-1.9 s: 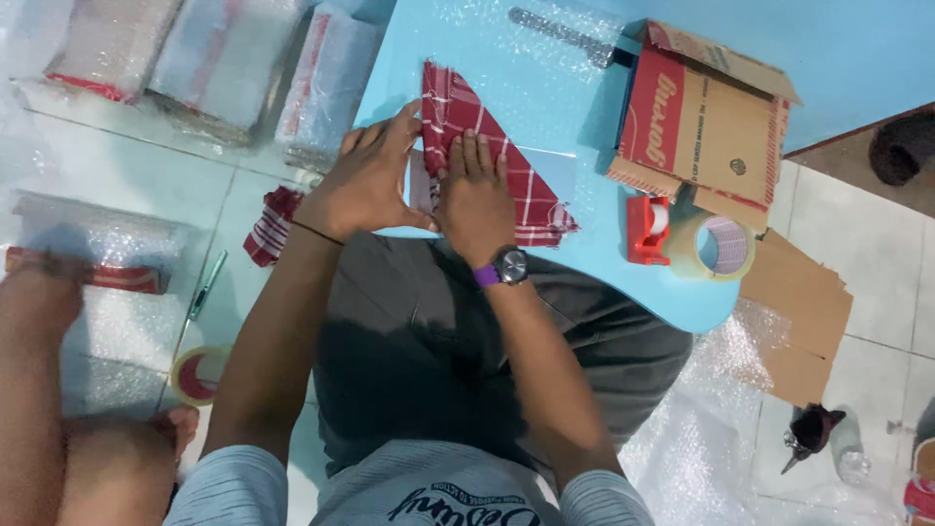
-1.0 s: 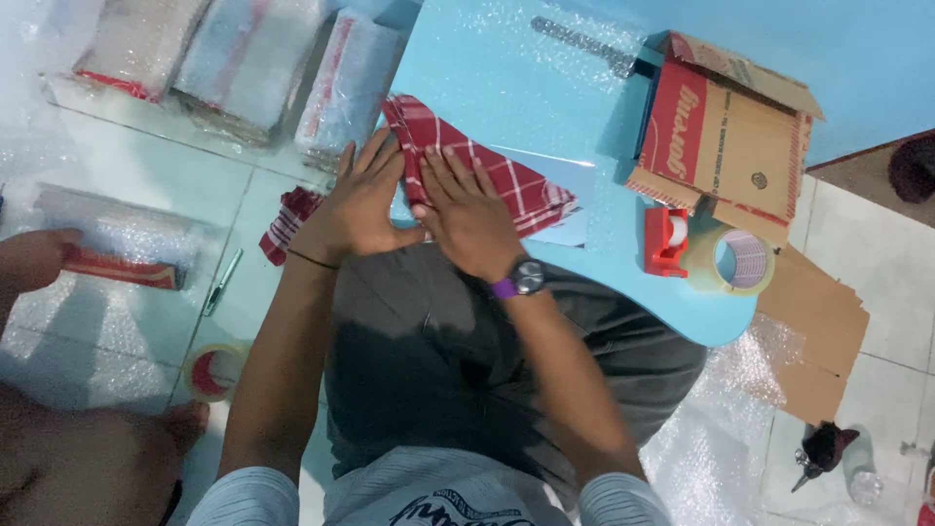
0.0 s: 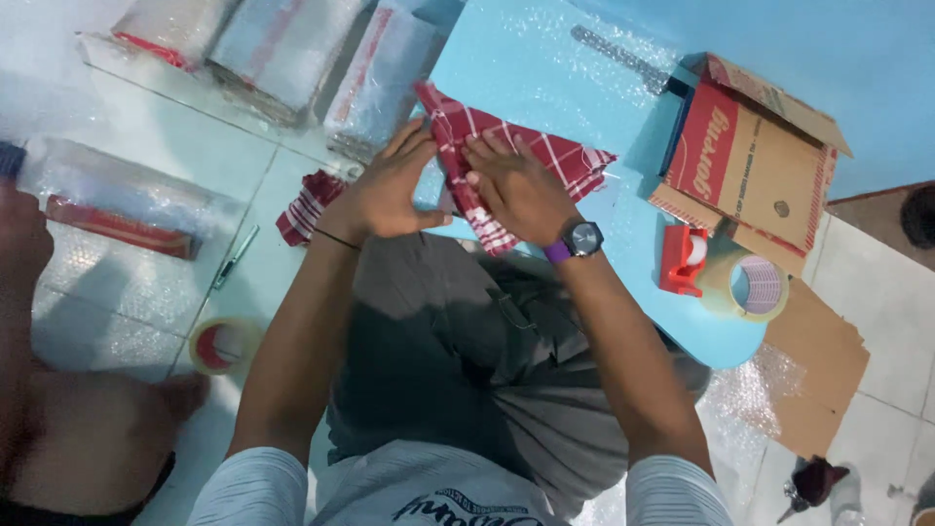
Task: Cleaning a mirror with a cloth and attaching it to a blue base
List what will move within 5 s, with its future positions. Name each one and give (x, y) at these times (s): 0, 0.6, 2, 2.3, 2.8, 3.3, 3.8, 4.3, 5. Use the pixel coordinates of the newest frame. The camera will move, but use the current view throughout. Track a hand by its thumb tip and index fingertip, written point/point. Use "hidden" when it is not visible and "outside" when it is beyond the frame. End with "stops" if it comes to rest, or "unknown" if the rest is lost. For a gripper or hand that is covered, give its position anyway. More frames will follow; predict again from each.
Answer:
red and white checked cloth: (504, 165) (486, 190) (561, 225) (521, 214) (587, 239) (591, 205) (551, 205) (599, 218) (567, 192)
right hand: (468, 189)/(458, 159) (443, 217)/(435, 195) (528, 249)/(524, 231) (482, 242)/(477, 223) (576, 255)/(570, 239) (582, 197)/(579, 183) (528, 202)/(527, 212) (584, 203)/(589, 194) (547, 174)/(551, 168)

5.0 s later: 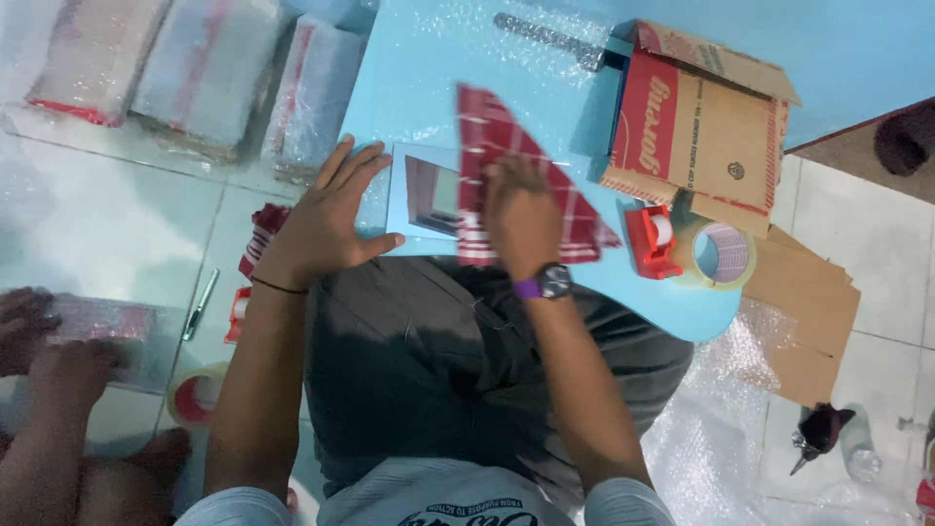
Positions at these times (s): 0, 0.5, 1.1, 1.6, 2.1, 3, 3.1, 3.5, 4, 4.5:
red and white checked cloth: (516, 190) (468, 179) (436, 170) (480, 232) (484, 183) (554, 239) (545, 244) (437, 217) (484, 217) (500, 218)
right hand: (491, 176)/(496, 167) (423, 171)/(436, 157) (380, 180)/(389, 164) (454, 251)/(452, 234) (444, 181)/(454, 158) (523, 249)/(538, 221) (512, 254)/(526, 227) (392, 232)/(401, 204) (449, 222)/(453, 196) (469, 220)/(474, 197)

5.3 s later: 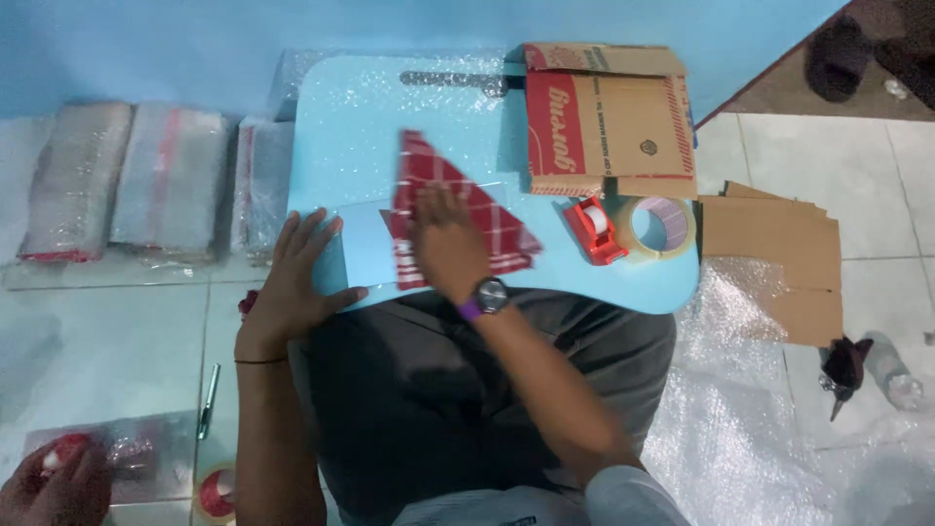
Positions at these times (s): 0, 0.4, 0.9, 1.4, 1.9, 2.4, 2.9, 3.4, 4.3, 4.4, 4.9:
red and white checked cloth: (453, 222) (424, 237) (492, 226) (483, 227) (409, 234) (483, 216) (417, 233) (460, 224) (498, 228) (474, 231) (437, 243)
right hand: (409, 222)/(419, 194) (391, 264)/(392, 231) (455, 229)/(468, 198) (436, 229)/(450, 198) (368, 260)/(366, 227) (440, 224)/(453, 194) (383, 254)/(381, 223) (418, 228)/(428, 199) (456, 230)/(469, 201) (427, 229)/(442, 199) (405, 271)/(404, 243)

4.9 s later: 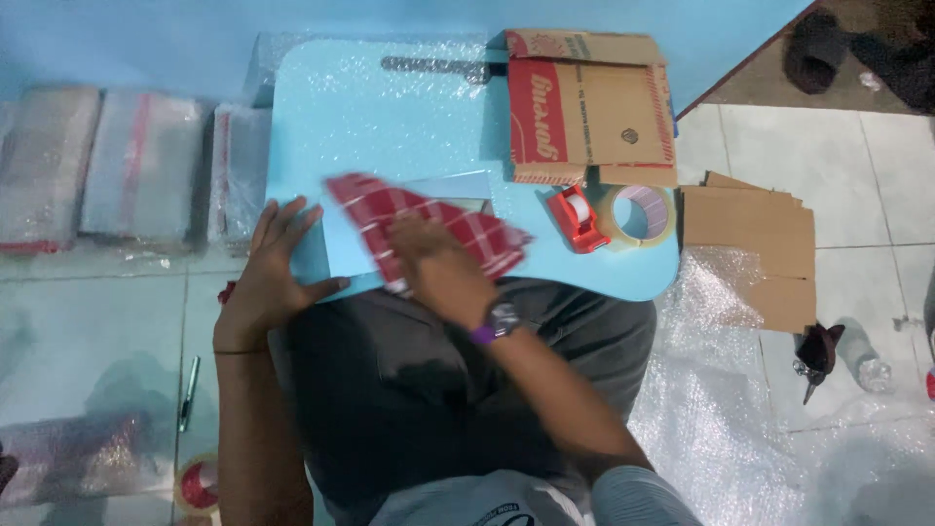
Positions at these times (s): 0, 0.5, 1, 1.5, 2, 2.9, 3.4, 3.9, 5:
red and white checked cloth: (421, 229) (390, 210) (381, 241) (369, 219) (454, 187) (437, 253) (446, 244) (374, 260) (410, 247)
right hand: (388, 258)/(387, 229) (351, 230)/(348, 200) (343, 288)/(326, 268) (341, 241)/(324, 221) (449, 205)/(442, 183) (415, 285)/(412, 261) (431, 273)/(429, 249) (355, 296)/(348, 268) (395, 285)/(387, 258)

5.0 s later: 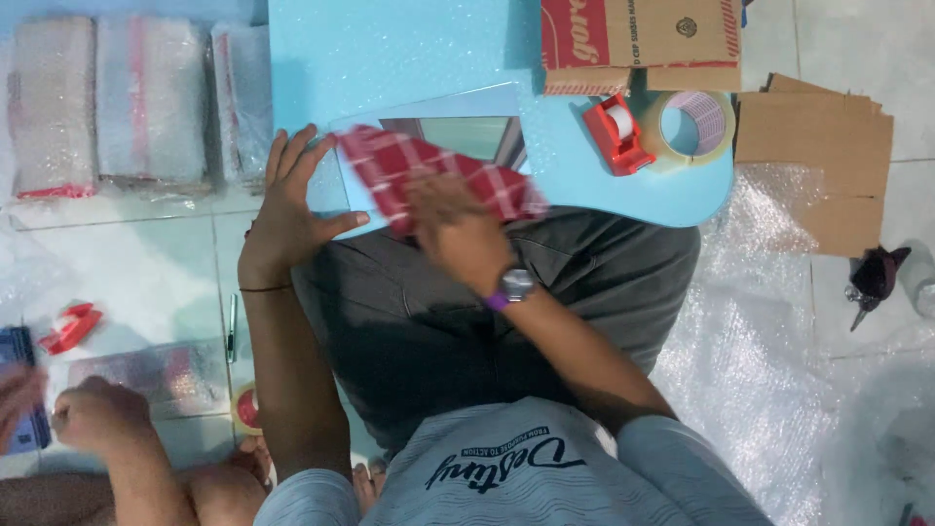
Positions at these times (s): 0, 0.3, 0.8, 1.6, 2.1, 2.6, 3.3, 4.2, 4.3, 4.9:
red and white checked cloth: (431, 175) (520, 167) (486, 134) (507, 137) (475, 169) (462, 214) (452, 235) (488, 295) (475, 281) (453, 269)
left hand: (366, 220)/(328, 141) (368, 218)/(332, 139) (363, 222)/(329, 143) (366, 222)/(331, 141) (366, 217)/(322, 149) (438, 241)/(386, 184) (449, 279)/(453, 245) (426, 268)/(430, 259) (416, 251)/(418, 249) (441, 295)/(443, 270)
right hand: (417, 217)/(408, 189) (499, 193)/(493, 163) (450, 134)/(454, 109) (477, 149)/(480, 115) (456, 177)/(448, 167) (522, 161)/(469, 160) (458, 280)/(490, 182) (519, 261)/(496, 252) (566, 233)/(505, 230) (447, 315)/(457, 239)

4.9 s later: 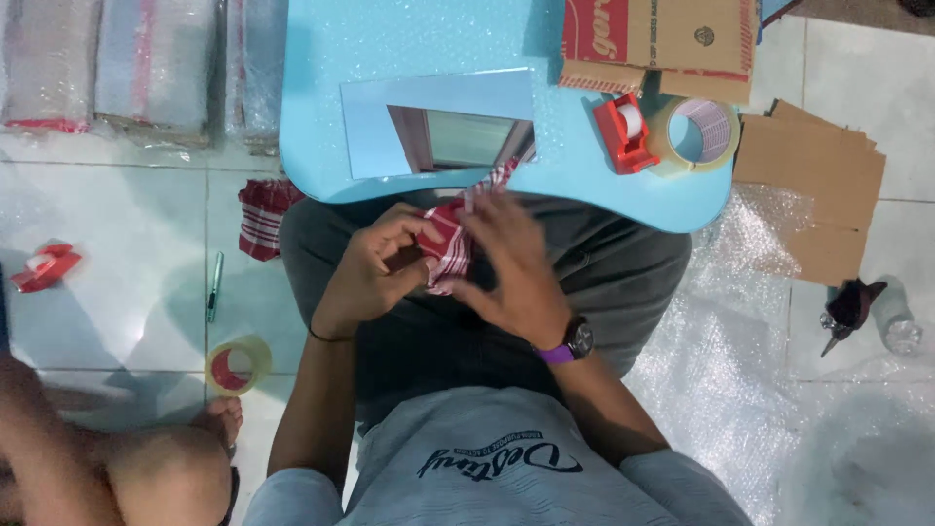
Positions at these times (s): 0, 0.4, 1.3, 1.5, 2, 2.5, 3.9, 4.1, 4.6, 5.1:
red and white checked cloth: (453, 238) (467, 263) (385, 122) (443, 97) (372, 81) (355, 86) (356, 135) (384, 101) (387, 121) (355, 129)
left hand: (437, 264)/(442, 239) (438, 250)/(436, 236) (360, 169)/(347, 135) (357, 172)/(345, 137) (349, 179)/(347, 139) (354, 174)/(344, 138) (354, 177)/(349, 147) (355, 177)/(348, 141) (352, 175)/(347, 141) (355, 176)/(349, 152)
right hand: (441, 284)/(460, 208) (467, 275)/(476, 260) (392, 162)/(383, 121) (436, 149)/(435, 108) (384, 123)/(368, 88) (360, 129)/(352, 91) (367, 180)/(351, 141) (384, 146)/(381, 108) (394, 163)/(385, 128) (374, 171)/(354, 129)

